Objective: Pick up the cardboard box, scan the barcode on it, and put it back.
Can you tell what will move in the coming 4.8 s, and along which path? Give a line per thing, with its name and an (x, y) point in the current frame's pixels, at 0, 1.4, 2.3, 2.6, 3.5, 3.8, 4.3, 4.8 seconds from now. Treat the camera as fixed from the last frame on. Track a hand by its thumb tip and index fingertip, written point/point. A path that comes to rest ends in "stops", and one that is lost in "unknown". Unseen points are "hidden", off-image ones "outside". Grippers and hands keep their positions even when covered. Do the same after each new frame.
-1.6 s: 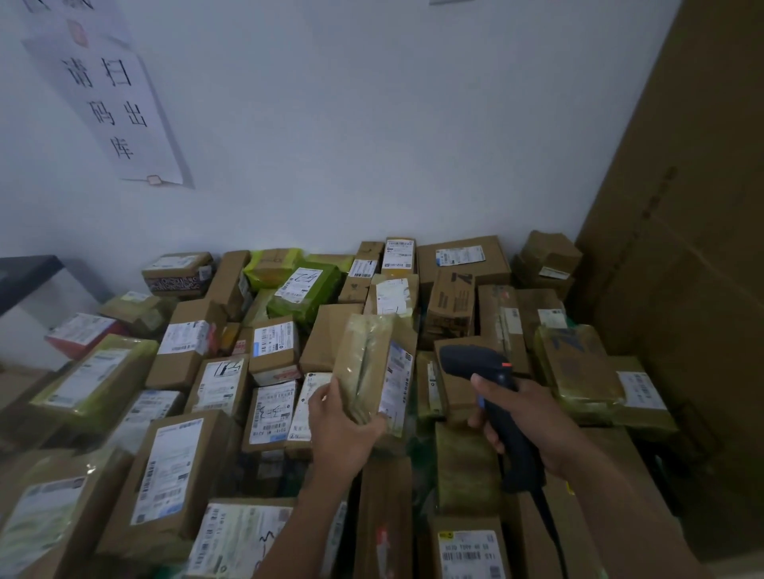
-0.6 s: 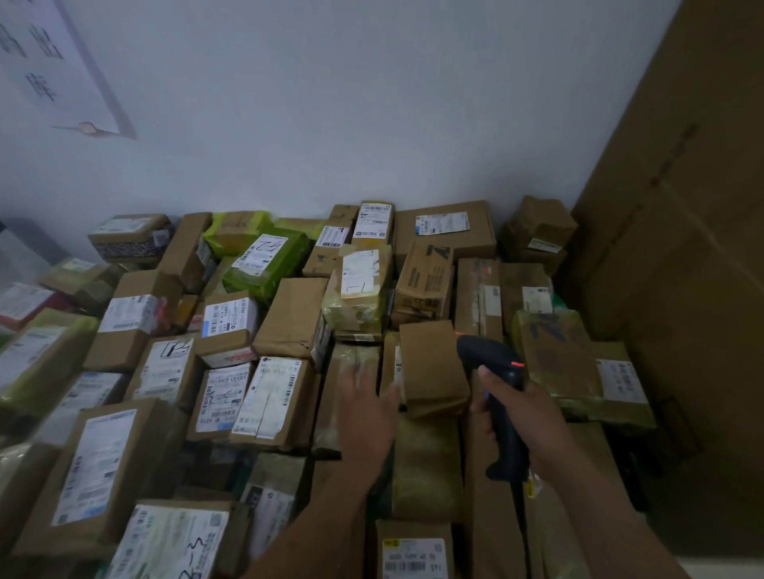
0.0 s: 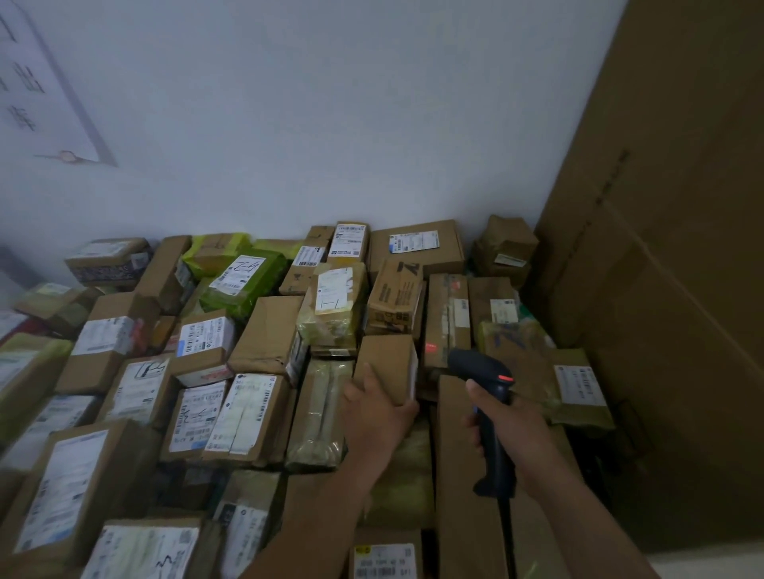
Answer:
black handheld barcode scanner: (491, 408) (392, 297) (372, 300) (372, 317) (367, 355) (378, 346) (451, 342) (424, 330)
plain brown cardboard box: (386, 372) (309, 402) stops
tape-wrapped box with label marked 1-1: (332, 301) (335, 291) (326, 281) (305, 289) (280, 318) (295, 318) (394, 366) (393, 387)
left hand: (415, 399)/(360, 361) (361, 315)/(313, 287) (304, 312)/(277, 274) (280, 326)/(237, 276) (264, 359)/(213, 324) (275, 354)/(234, 323) (364, 355)/(367, 359) (365, 342)/(360, 323)
right hand: (465, 383)/(467, 415) (375, 290)/(379, 299) (354, 287)/(354, 295) (343, 307)/(354, 308) (331, 333)/(349, 357) (347, 325)/(359, 343) (434, 316)/(433, 342) (405, 312)/(406, 334)

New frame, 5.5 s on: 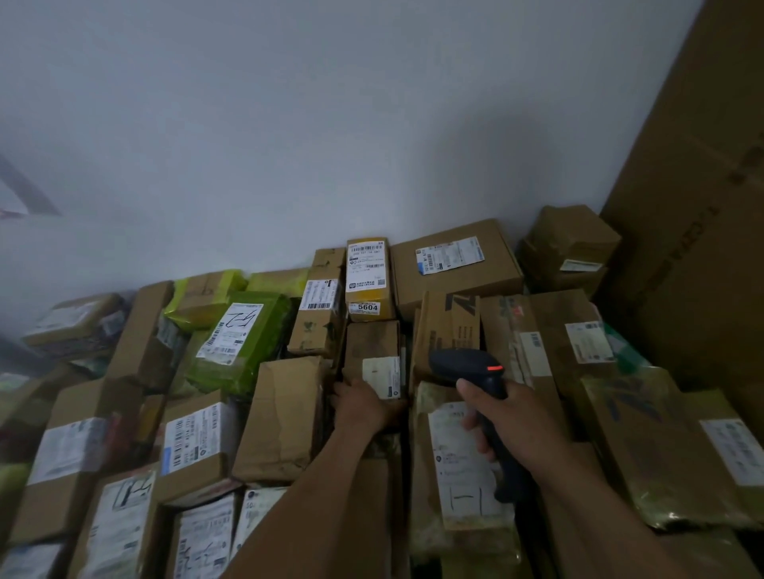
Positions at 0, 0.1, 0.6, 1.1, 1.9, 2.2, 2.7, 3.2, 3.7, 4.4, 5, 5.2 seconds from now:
black handheld barcode scanner: (486, 408) (483, 409) (479, 428) (481, 517) outside outside (453, 463) (455, 404) (485, 399) (484, 399) (475, 400) (472, 402)
oblong cardboard box with small pale label: (372, 364) (373, 365) (362, 335) (329, 400) (269, 453) (268, 441) (267, 406) (282, 399) (263, 405) stops
small printed box with blue-edged label: hidden hidden hidden hidden (363, 395) (363, 395) (363, 395) (363, 395) (377, 374) (384, 372) (379, 363) (376, 351)
left hand: (411, 400)/(343, 372) (410, 401)/(337, 366) (393, 399)/(310, 343) (292, 473)/(265, 424) (196, 496)/(181, 452) (201, 486)/(188, 456) (227, 449)/(218, 445) (268, 424)/(253, 403) (386, 383)/(369, 358) (377, 394)/(372, 377) (380, 384)/(344, 352) (366, 374)/(340, 341)
right hand: (458, 379)/(467, 418) (455, 380)/(465, 416) (441, 420)/(438, 393) (433, 511)/(441, 505) outside outside (413, 446)/(422, 463) (428, 392)/(432, 424) (467, 373)/(457, 402) (470, 374)/(459, 404) (459, 372)/(453, 405) (446, 380)/(449, 413)

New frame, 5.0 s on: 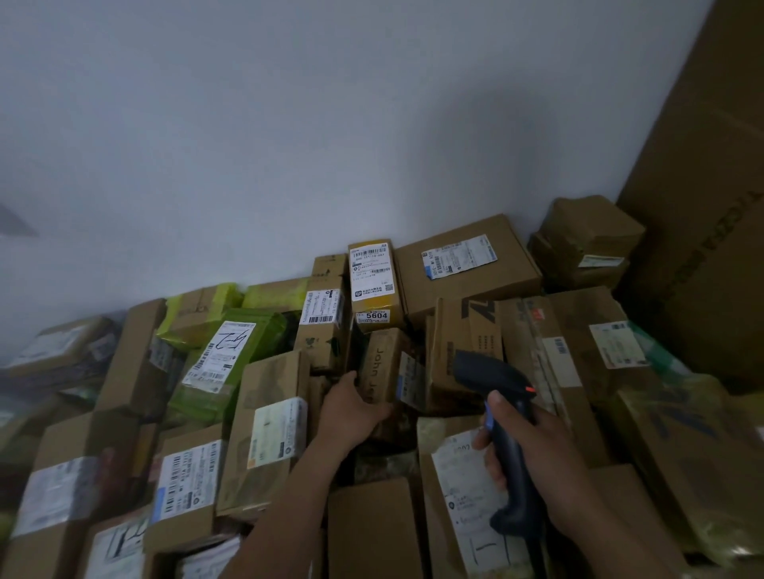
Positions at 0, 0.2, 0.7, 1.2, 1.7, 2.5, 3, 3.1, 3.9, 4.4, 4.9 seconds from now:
black handheld barcode scanner: (505, 426) (503, 431) (492, 454) (496, 471) (515, 445) (507, 445) (502, 449) (503, 454) (507, 470) (560, 468) (564, 487)
oblong cardboard box with small pale label: (267, 431) (267, 431) (267, 431) (267, 431) (267, 431) (267, 431) (267, 431) (267, 431) (316, 393) (374, 372) (387, 388)
small printed box with blue-edged label: (390, 381) (387, 370) (355, 392) (351, 399) (365, 379) (386, 375) (383, 391) (384, 395) (384, 395) hidden hidden
left hand: (392, 402)/(351, 368) (377, 394)/(347, 358) (322, 379)/(311, 345) (320, 383)/(306, 350) (337, 369)/(328, 352) (368, 385)/(359, 370) (400, 426)/(394, 402) (384, 412)/(385, 394) (348, 424)/(300, 380) (417, 393)/(361, 373) (400, 439)/(371, 395)
right hand: (485, 396)/(479, 430) (473, 407)/(476, 443) (463, 467)/(478, 470) (461, 489)/(479, 479) (476, 438)/(494, 476) (476, 420)/(483, 445) (470, 426)/(477, 448) (470, 434)/(478, 455) (470, 449)/(475, 471) (523, 440)/(532, 494) (526, 461)/(525, 489)

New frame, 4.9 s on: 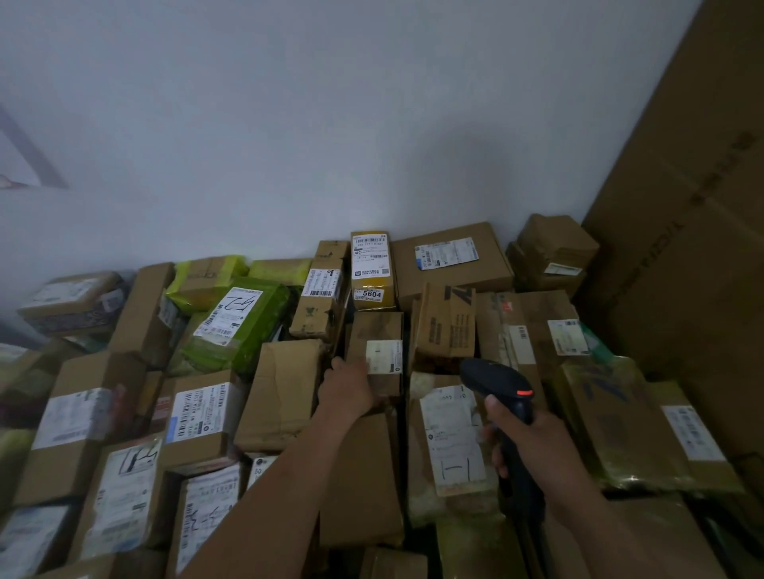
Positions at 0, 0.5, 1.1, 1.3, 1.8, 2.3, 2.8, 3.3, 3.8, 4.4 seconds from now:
black handheld barcode scanner: (510, 420) (505, 422) (510, 429) (506, 431) (518, 447) (535, 447) (461, 370) (446, 314) (442, 301) (451, 298)
plain brown cardboard box: (361, 480) (361, 480) (361, 480) (361, 480) (352, 502) (353, 489) stops
tape-wrapped box with label marked 1-1: (451, 445) (451, 445) (451, 445) (451, 445) (451, 445) (459, 420) (361, 338) (370, 346) (380, 364) (380, 364)
left hand: (383, 396)/(360, 360) (381, 401)/(365, 353) (368, 381)/(369, 368) (383, 407)/(357, 379) (398, 441)/(372, 411) (457, 458)/(430, 404) (357, 359)/(321, 325) (355, 355)/(343, 328) (392, 278)/(357, 257) (376, 285)/(331, 265)
right hand: (484, 399)/(482, 424) (482, 405)/(480, 434) (486, 410)/(483, 436) (482, 411)/(482, 442) (492, 417)/(490, 445) (510, 422)/(508, 438) (429, 347)/(434, 361) (424, 294)/(426, 315) (423, 285)/(426, 303) (432, 281)/(434, 298)

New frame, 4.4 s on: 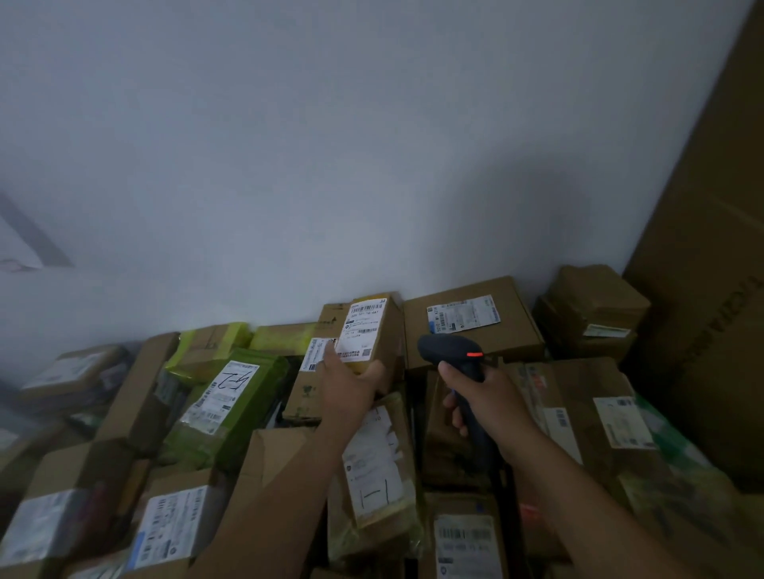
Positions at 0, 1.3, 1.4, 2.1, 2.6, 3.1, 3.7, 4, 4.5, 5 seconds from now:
black handheld barcode scanner: (463, 384) outside outside outside (441, 509) (460, 361) (487, 366) (474, 363) (470, 365) (472, 386)
yellow-edged box with long white label: (368, 338) (290, 464) (295, 472) (305, 461) (284, 458) (263, 457) stops
small box wrapped in yellowish tape: hidden (374, 355) (374, 355) (374, 355) (374, 355) (374, 355) (385, 339) (385, 341) (378, 325) (386, 339)
left hand: (379, 362)/(329, 338) outside/(249, 538) outside/(247, 548) outside/(249, 540) (229, 514)/(242, 522) (329, 392)/(324, 375) (401, 361)/(382, 345) (411, 373)/(362, 341) (378, 330)/(353, 326) (395, 361)/(366, 337)
right hand: (439, 364)/(443, 383) outside outside outside (395, 478)/(410, 526) (439, 337)/(436, 368) (477, 330)/(465, 363) (461, 331)/(454, 363) (453, 336)/(448, 363) (452, 361)/(453, 380)

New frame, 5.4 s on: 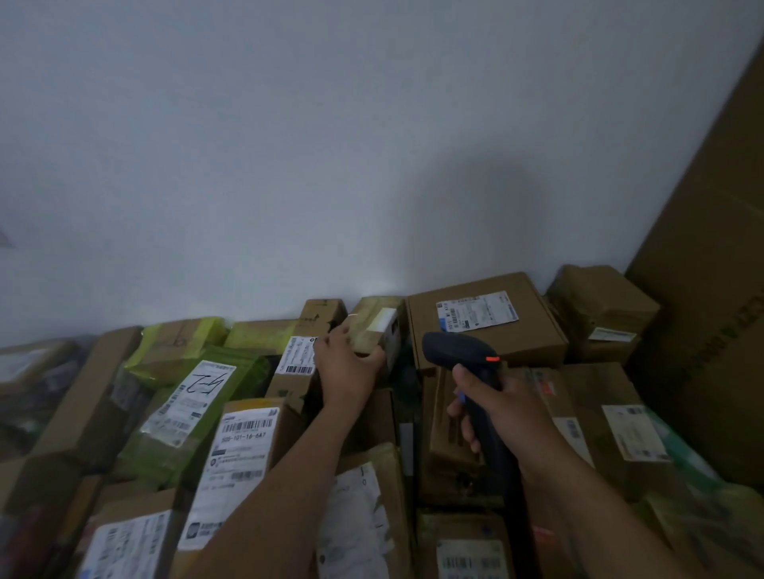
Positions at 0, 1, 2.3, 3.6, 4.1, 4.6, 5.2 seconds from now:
black handheld barcode scanner: (477, 396) (499, 411) (503, 400) (481, 402) (482, 405) (412, 422) (408, 484)
yellow-edged box with long white label: (239, 475) (239, 475) (239, 475) (352, 328) (380, 336) (367, 341) (367, 341)
small box wrapped in yellowish tape: (375, 333) (343, 328) (382, 341) (396, 347) hidden hidden hidden
long narrow box with leaf print: (301, 356) (301, 356) (301, 356) (301, 356) (301, 356) (298, 359) (179, 388)
left hand: (377, 346)/(344, 321) (290, 319)/(293, 304) (402, 372)/(359, 347) (380, 350)/(332, 313) (382, 333)/(365, 324) (314, 410)/(266, 405) (220, 446)/(183, 426)
right hand: (451, 366)/(450, 391) (464, 418)/(481, 424) (474, 377)/(481, 409) (451, 380)/(455, 410) (454, 382)/(460, 405) (378, 409)/(396, 448) (345, 460)/(371, 513)

